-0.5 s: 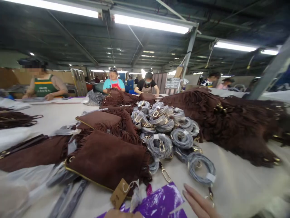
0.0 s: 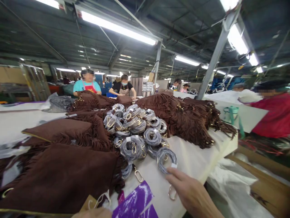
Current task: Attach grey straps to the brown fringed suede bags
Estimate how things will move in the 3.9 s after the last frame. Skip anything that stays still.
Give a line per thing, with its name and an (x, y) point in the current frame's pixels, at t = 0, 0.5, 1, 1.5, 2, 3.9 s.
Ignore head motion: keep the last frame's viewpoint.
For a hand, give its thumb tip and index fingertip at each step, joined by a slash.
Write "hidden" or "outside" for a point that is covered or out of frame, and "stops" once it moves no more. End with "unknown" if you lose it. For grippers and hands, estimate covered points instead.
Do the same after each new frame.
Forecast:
coiled grey strap with gold clasps: (167, 161) (175, 164) (144, 171) (114, 179) (116, 176) hidden
brown fringed suede bag: (61, 179) (61, 179) (61, 179) (61, 179) (61, 179) (79, 181)
brown paper hang tag with string: (89, 205) hidden hidden hidden hidden outside
right hand: (173, 187)/(163, 186) (183, 181)/(184, 192) (147, 186)/(147, 198) (114, 182)/(116, 190) (121, 186)/(122, 193) outside/(64, 214)

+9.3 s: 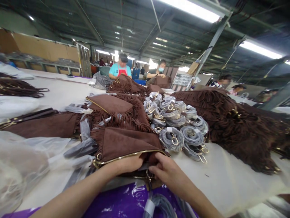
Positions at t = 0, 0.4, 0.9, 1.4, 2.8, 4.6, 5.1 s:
brown fringed suede bag: (129, 147) (128, 144) (128, 144) (130, 142) (130, 145) (136, 156) (138, 151)
left hand: (145, 156)/(153, 157) (147, 156)/(149, 164) (152, 156)/(150, 168) (160, 159)/(155, 166) (156, 163)/(154, 164) (103, 172)/(114, 159) (129, 147)/(126, 155)
right hand: (153, 168)/(151, 166) (159, 171)/(155, 164) (156, 161)/(153, 164) (162, 154)/(159, 155) (156, 162)/(154, 170) unknown

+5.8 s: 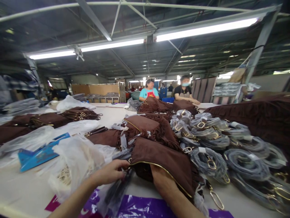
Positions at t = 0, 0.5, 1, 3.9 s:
brown fringed suede bag: (162, 161) (166, 167) (187, 171) (161, 135)
left hand: (123, 177)/(132, 173) (140, 178)/(139, 176) (161, 167)/(164, 163) (162, 142)/(162, 143)
right hand: (158, 171)/(148, 165) (133, 207)/(137, 186) (163, 189)/(160, 168) unknown

